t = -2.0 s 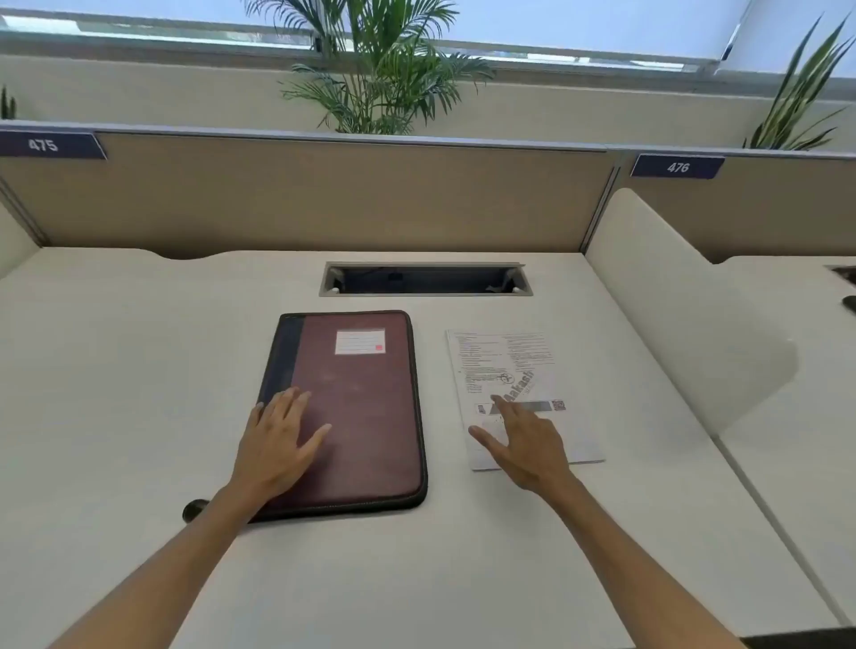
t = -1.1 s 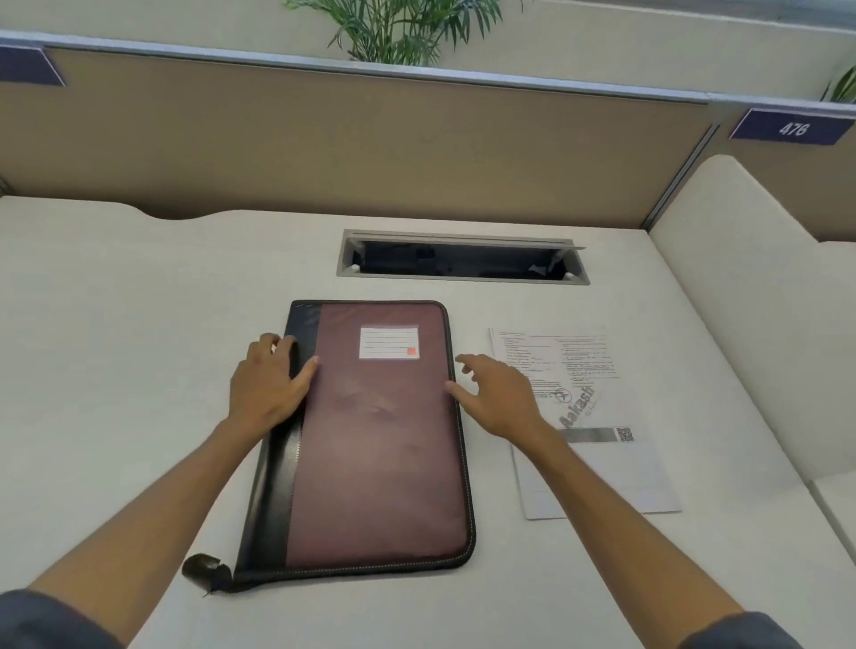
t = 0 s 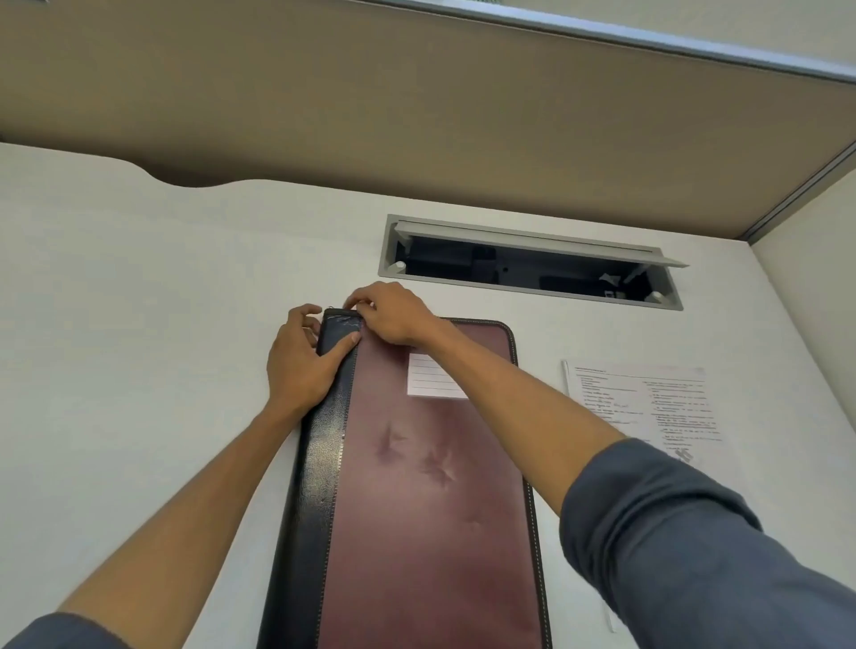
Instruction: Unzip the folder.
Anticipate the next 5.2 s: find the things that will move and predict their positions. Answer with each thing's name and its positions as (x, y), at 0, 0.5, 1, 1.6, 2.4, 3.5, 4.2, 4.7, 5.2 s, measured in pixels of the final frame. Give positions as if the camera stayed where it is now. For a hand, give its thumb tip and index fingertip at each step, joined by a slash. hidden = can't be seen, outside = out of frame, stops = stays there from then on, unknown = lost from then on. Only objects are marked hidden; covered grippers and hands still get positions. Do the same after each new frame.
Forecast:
maroon and black zip folder: (412, 475) (415, 469) (413, 480) (410, 481) (408, 471) (411, 501) (416, 506) (423, 522) (427, 533)
left hand: (357, 334)/(318, 310) (356, 331)/(322, 301) (354, 332)/(333, 308) (375, 332)/(367, 313) (421, 311)/(421, 312) (449, 360)/(460, 335) (522, 500)/(525, 510) (535, 545)/(539, 551) (534, 594)/(540, 591)
right hand: (364, 302)/(348, 307) (345, 305)/(340, 309) (436, 297)/(439, 311) (479, 313)/(475, 321) (525, 331)/(515, 332) (552, 546)/(545, 550) (584, 647)/outside outside outside

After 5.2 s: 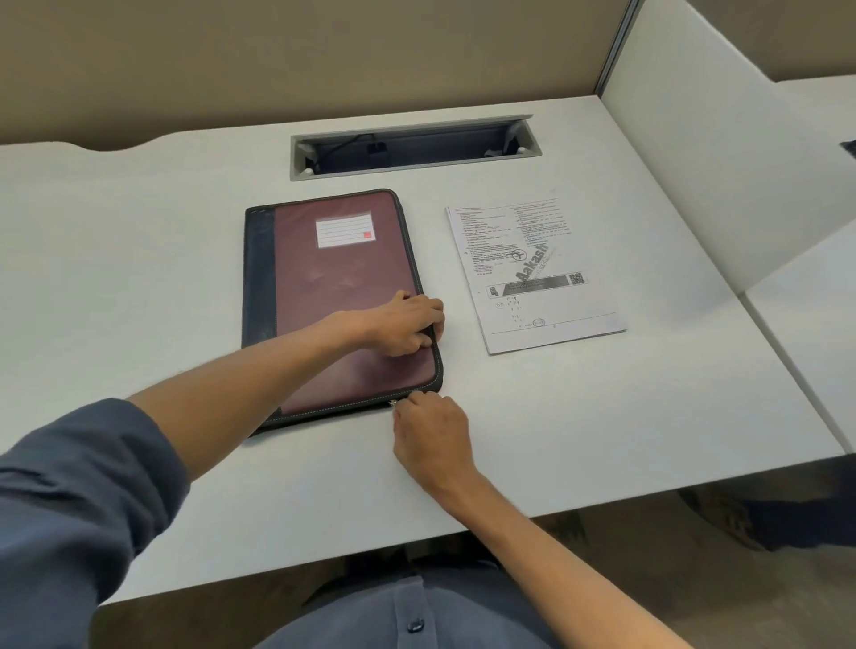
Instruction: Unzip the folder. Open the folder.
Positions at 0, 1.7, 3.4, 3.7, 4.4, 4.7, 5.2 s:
maroon and black zip folder: (337, 302) (332, 301) (336, 304) (338, 302) (351, 298) (323, 325) (257, 333)
left hand: (427, 336)/(434, 338) (404, 402)/(390, 323) (352, 360)/(321, 332) (311, 349)/(259, 305) (313, 309)/(297, 315) (306, 205)/(277, 174) (68, 211)/(103, 187)
right hand: (414, 439)/(410, 441) (351, 422)/(352, 427) (312, 436)/(326, 435) (414, 363)/(446, 339) (421, 332)/(440, 302) (300, 314)/(318, 261) (291, 380)/(314, 337)

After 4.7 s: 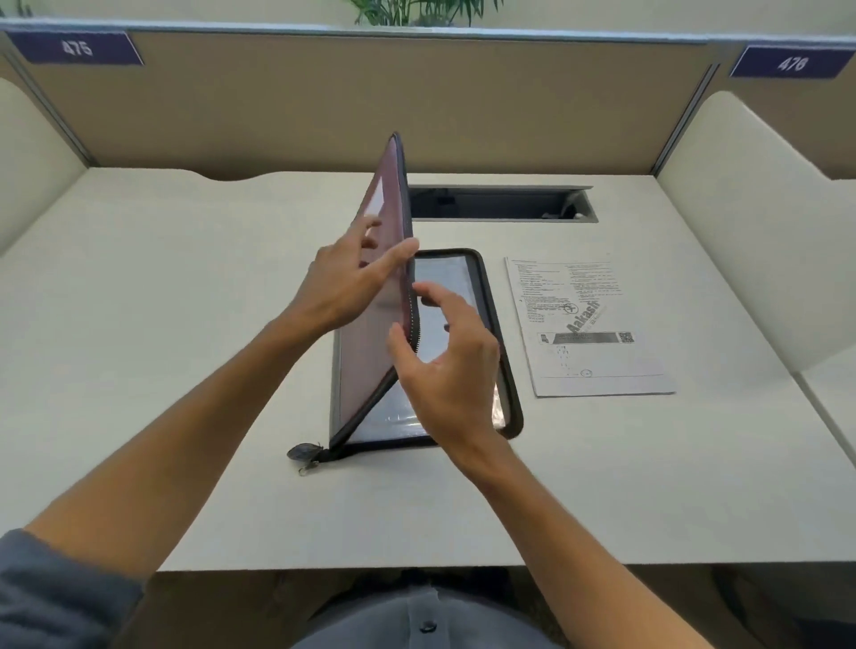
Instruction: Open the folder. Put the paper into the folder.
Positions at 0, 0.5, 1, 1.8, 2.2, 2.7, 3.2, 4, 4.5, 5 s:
maroon and black zip folder: (401, 341) (336, 343) (331, 349) (351, 351) stops
printed paper sheets: (583, 324) (583, 324) (583, 324) (583, 324) (583, 324) (583, 324) (583, 324) (587, 324) (587, 318) (589, 279)
left hand: (411, 239)/(385, 213) (227, 223)/(251, 208) (189, 310)/(163, 276) (244, 358)/(211, 337) (345, 365)/(334, 346) (513, 366)/(501, 340) (550, 382)/(534, 354) (548, 382)/(532, 352) (542, 380)/(532, 351) (526, 290)/(535, 283)
right hand: (396, 325)/(416, 284) (363, 387)/(385, 354) (402, 422)/(423, 376) (412, 421)/(436, 377) (497, 381)/(510, 350) (636, 366)/(662, 351) (631, 361)/(663, 365) (640, 329)/(653, 336) (649, 336)/(640, 329) (656, 311)/(650, 302)

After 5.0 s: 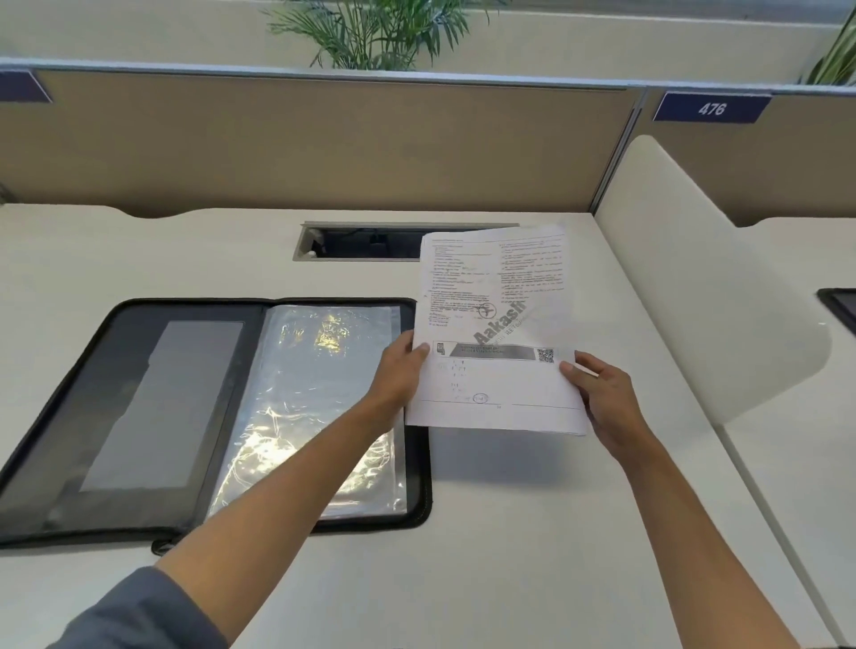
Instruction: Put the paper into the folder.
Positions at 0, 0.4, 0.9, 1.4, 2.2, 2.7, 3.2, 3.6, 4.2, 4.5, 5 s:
printed paper sheets: (495, 331) (478, 329) (456, 324) (432, 323) (402, 294) (424, 272) (408, 238) (380, 206) (351, 200) (340, 207) (345, 233)
left hand: (423, 344)/(435, 336) (402, 345)/(417, 325) (380, 338)/(393, 319) (362, 332)/(373, 315) (329, 303)/(339, 293) (326, 327)/(321, 323) (321, 316)/(310, 316) (331, 296)/(337, 297) (333, 296)/(337, 298) (338, 294)/(348, 297) (304, 298)/(313, 303)
right hand: (560, 367)/(559, 354) (543, 368)/(541, 358) (518, 360)/(513, 348) (484, 329)/(474, 328) (441, 300)/(437, 294) (458, 281)/(456, 273) (438, 252)/(437, 242) (404, 226)/(404, 220) (374, 217)/(373, 212) (364, 224)/(365, 219) (377, 241)/(373, 236)

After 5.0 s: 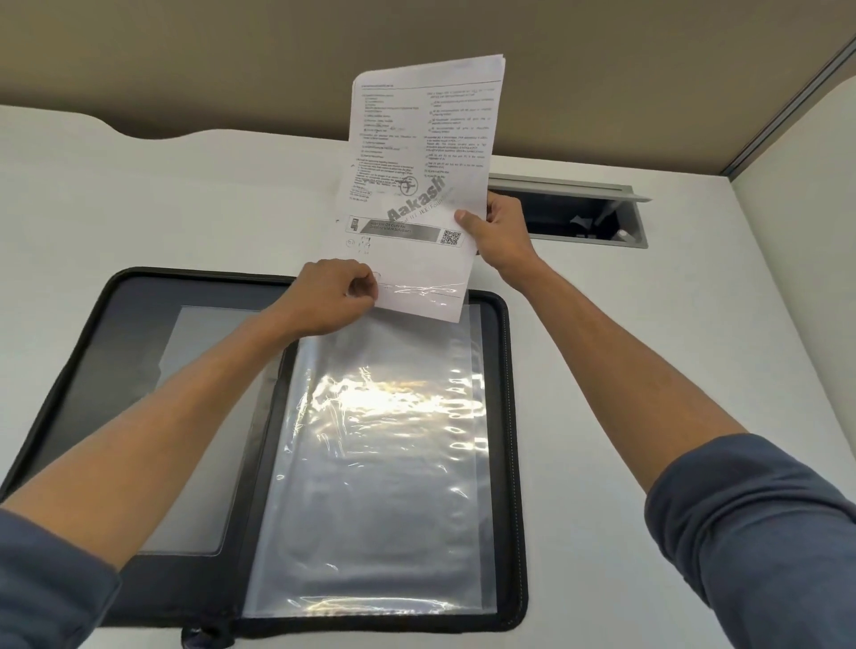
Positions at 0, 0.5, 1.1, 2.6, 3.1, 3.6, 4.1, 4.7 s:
printed paper sheets: (415, 194) (404, 191) (388, 238) (390, 327) (384, 356) (379, 383) (371, 417) (369, 431)
left hand: (365, 299)/(374, 302) (332, 283)/(336, 293) (330, 258)/(328, 245) (334, 237)/(336, 207) (337, 243)/(343, 240) (330, 266)/(336, 257) (333, 291)/(333, 291) (368, 331)/(361, 299)
right hand: (462, 214)/(455, 204) (455, 210)/(448, 202) (435, 243)/(429, 232) (461, 263)/(471, 238) (459, 272)/(454, 248) (463, 290)/(450, 270) (448, 305)/(443, 300) (435, 334)/(442, 312)

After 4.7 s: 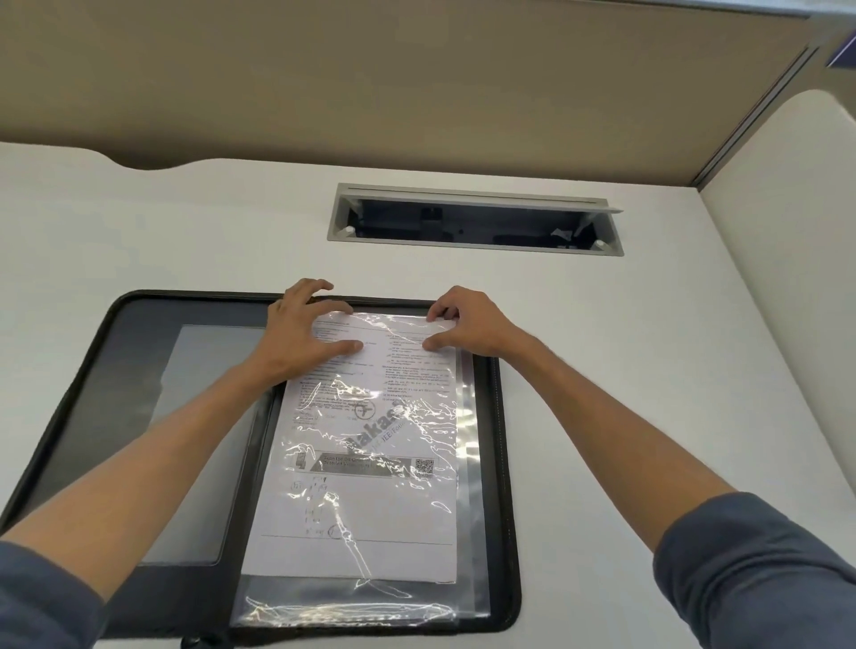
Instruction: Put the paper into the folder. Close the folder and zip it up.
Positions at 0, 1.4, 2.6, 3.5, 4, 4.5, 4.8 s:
maroon and black zip folder: (261, 455) (261, 455) (261, 455) (302, 440) (246, 595) hidden outside
printed paper sheets: (362, 439) (374, 465) (414, 463) stops
left hand: (359, 343)/(352, 313) (338, 434)/(305, 368) (275, 423)/(255, 392) (104, 418)/(62, 426) (15, 326)/(40, 338) (287, 444)/(349, 448) (350, 530)/(365, 528)
right hand: (423, 343)/(430, 323) (420, 430)/(449, 374) (481, 406)/(495, 380) (359, 477)/(370, 429) (256, 534)/(266, 463) (311, 600)/(339, 466) (489, 535)/(507, 463)

